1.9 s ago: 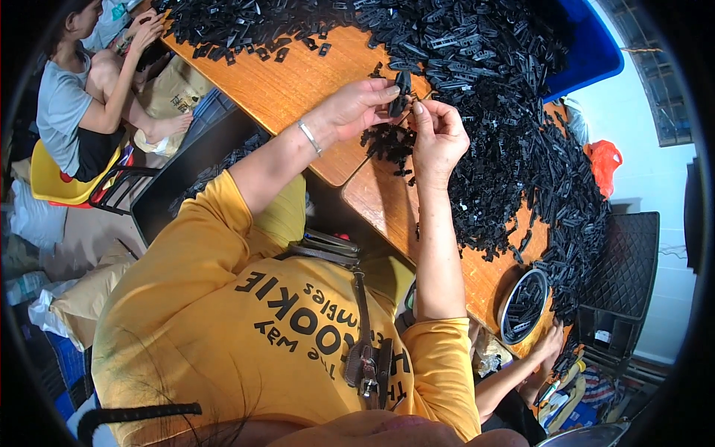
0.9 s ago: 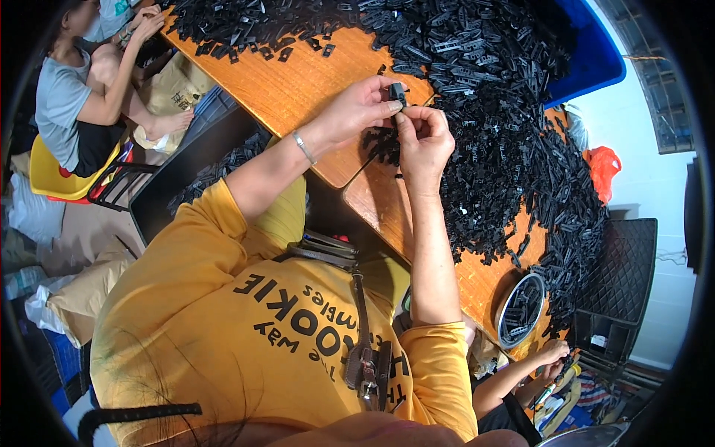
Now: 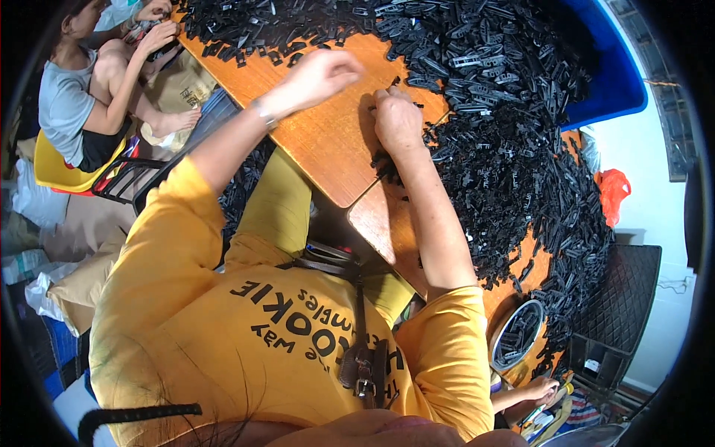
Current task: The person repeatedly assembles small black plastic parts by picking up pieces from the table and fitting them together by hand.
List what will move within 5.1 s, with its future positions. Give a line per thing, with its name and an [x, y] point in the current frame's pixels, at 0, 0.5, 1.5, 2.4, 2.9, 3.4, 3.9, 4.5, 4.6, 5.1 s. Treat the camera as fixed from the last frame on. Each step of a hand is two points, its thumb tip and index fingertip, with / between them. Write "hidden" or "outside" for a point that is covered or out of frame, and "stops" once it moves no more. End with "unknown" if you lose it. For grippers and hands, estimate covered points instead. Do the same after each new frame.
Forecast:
black plastic clip: hidden hidden [438, 119] [408, 119] [308, 146] hidden hidden hidden hidden hidden
black plastic clip: hidden hidden hidden hidden hidden [426, 75] [424, 81] [425, 102] [427, 108] [419, 136]
left hand: [355, 79]/[358, 75] [417, 84]/[418, 71] [430, 117]/[436, 108] [408, 128]/[417, 113] [309, 154]/[326, 139] [412, 77]/[412, 69] [413, 83]/[412, 75] [420, 107]/[426, 92] [420, 111]/[427, 99] [414, 135]/[432, 122]
right hand: [380, 108]/[382, 104] [406, 140]/[417, 137] [441, 133]/[449, 137] [411, 138]/[419, 138] [322, 160]/[340, 158] [419, 110]/[418, 107] [414, 130]/[427, 134] [443, 122]/[450, 121] [444, 125]/[451, 124] [436, 136]/[442, 137]

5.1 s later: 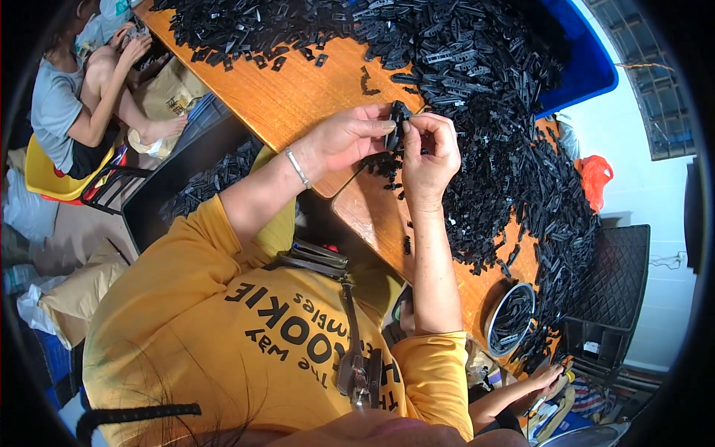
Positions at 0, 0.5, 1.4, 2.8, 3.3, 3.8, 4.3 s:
black plastic clip: [404, 78] [404, 78] [404, 78] [396, 104] [391, 123] [255, 151] hidden
left hand: [392, 124]/[407, 112] [386, 117]/[396, 99] [281, 112]/[290, 105] [403, 117]/[410, 102] [389, 131]/[395, 121] [258, 145]/[271, 135] [408, 97]/[414, 88]
right hand: [412, 123]/[417, 123] [400, 127]/[408, 128] [405, 111]/[406, 104] [414, 114]/[420, 112] [397, 135]/[407, 126] [334, 151]/[341, 143] [401, 128]/[400, 125]

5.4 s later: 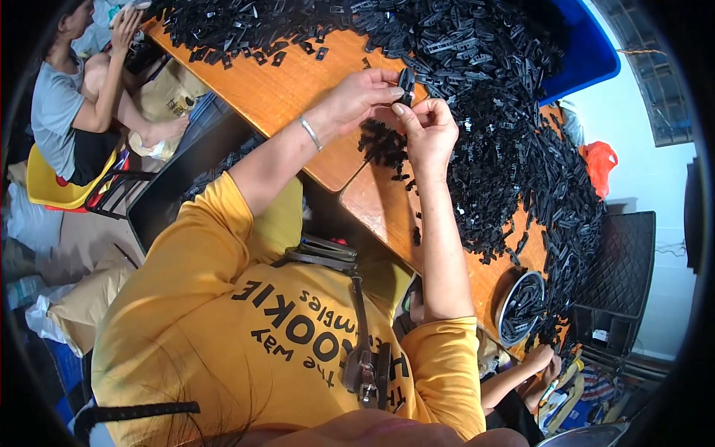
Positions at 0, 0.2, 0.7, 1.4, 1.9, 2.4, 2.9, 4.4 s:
black plastic clip: [406, 87] [407, 88] [410, 93] [406, 102] [361, 114] hidden hidden hidden
left hand: [400, 91]/[406, 83] [401, 90]/[407, 81] [406, 91]/[411, 82] [405, 105]/[412, 92] [367, 126]/[373, 117] [300, 77]/[304, 71] [393, 39]/[388, 23] [402, 90]/[412, 85]
right hand: [396, 104]/[414, 116] [403, 113]/[422, 121] [413, 119]/[422, 119] [409, 114]/[416, 114] [347, 139]/[368, 134] [378, 90]/[380, 82] [373, 112]/[380, 103] [422, 111]/[428, 107]

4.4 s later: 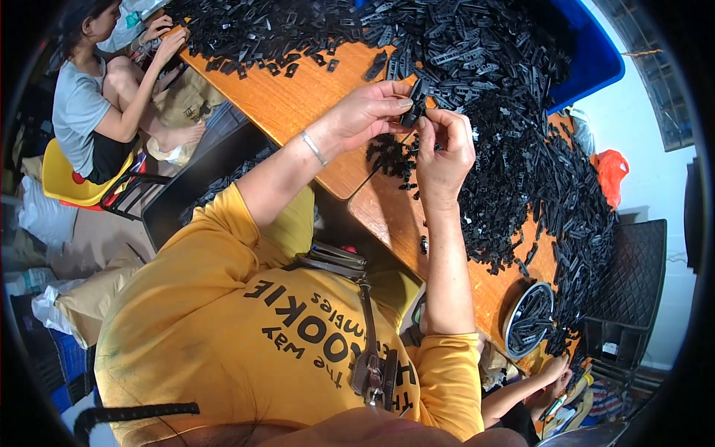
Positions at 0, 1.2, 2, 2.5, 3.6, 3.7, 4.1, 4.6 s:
black plastic clip: [414, 102] [370, 129] hidden hidden hidden hidden hidden hidden
black plastic clip: [375, 66] [375, 66] [380, 63] [387, 84] [359, 105] [329, 111] hidden hidden
black plastic clip: hidden hidden hidden [364, 59] [364, 59] [364, 59] [364, 59] [376, 71]
left hand: [407, 100]/[417, 95] [367, 136]/[375, 123] [380, 72]/[371, 58] [384, 86]/[386, 76] [365, 115]/[370, 101] [333, 120]/[339, 111] [318, 79]/[328, 68] [369, 71]/[373, 63]
right hand: [426, 119]/[431, 116] [372, 143]/[382, 138] [378, 93]/[384, 88] [398, 105]/[403, 105] [354, 128]/[369, 125] [325, 140]/[342, 136] [389, 93]/[386, 90] [392, 105]/[395, 99]

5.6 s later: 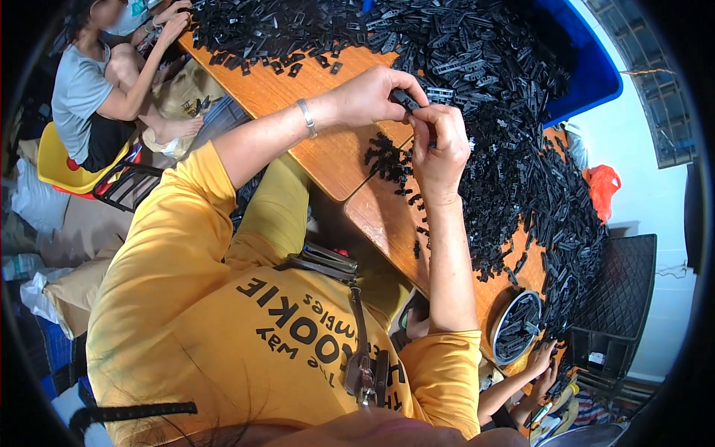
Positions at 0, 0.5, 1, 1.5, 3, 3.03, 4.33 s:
black plastic clip: [406, 101] [384, 117] hidden hidden hidden hidden hidden
black plastic clip: hidden hidden [392, 75] [392, 80] [367, 104] [368, 106] [387, 121]
left hand: [407, 117]/[423, 106] [380, 126]/[400, 109] [274, 130]/[287, 118] [389, 77]/[399, 75] [364, 100]/[371, 91] [366, 102]/[372, 93] [384, 123]/[390, 103]
right hand: [421, 116]/[423, 115] [381, 134]/[396, 126] [366, 139]/[370, 134] [394, 125]/[398, 123] [394, 123]/[394, 117] [393, 123]/[392, 118] [390, 135]/[399, 135]

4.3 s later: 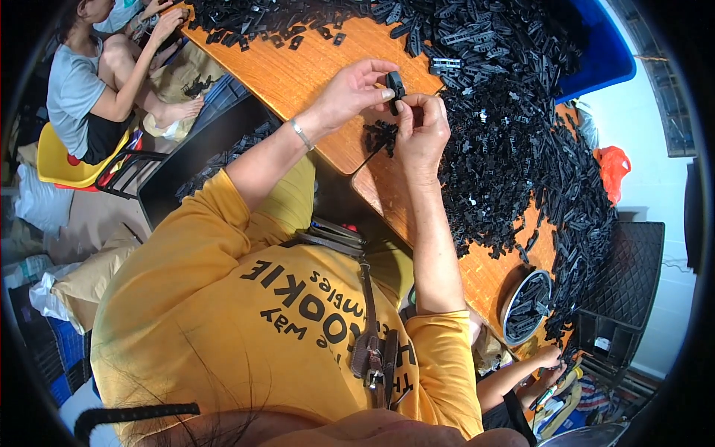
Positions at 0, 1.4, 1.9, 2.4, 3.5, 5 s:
black plastic clip: [395, 91] [367, 93] hidden hidden hidden hidden
black plastic clip: hidden hidden hidden [414, 45] [412, 86] [387, 82]
left hand: [392, 93]/[397, 73] [368, 91]/[373, 73] [279, 107]/[290, 99] [405, 44]/[417, 37] [413, 83]/[423, 80] [392, 87]/[405, 73]
right hand: [398, 106]/[408, 105] [371, 106]/[368, 116] [366, 129]/[373, 128] [398, 117]/[399, 113] [423, 92]/[430, 91] [393, 97]/[406, 89]

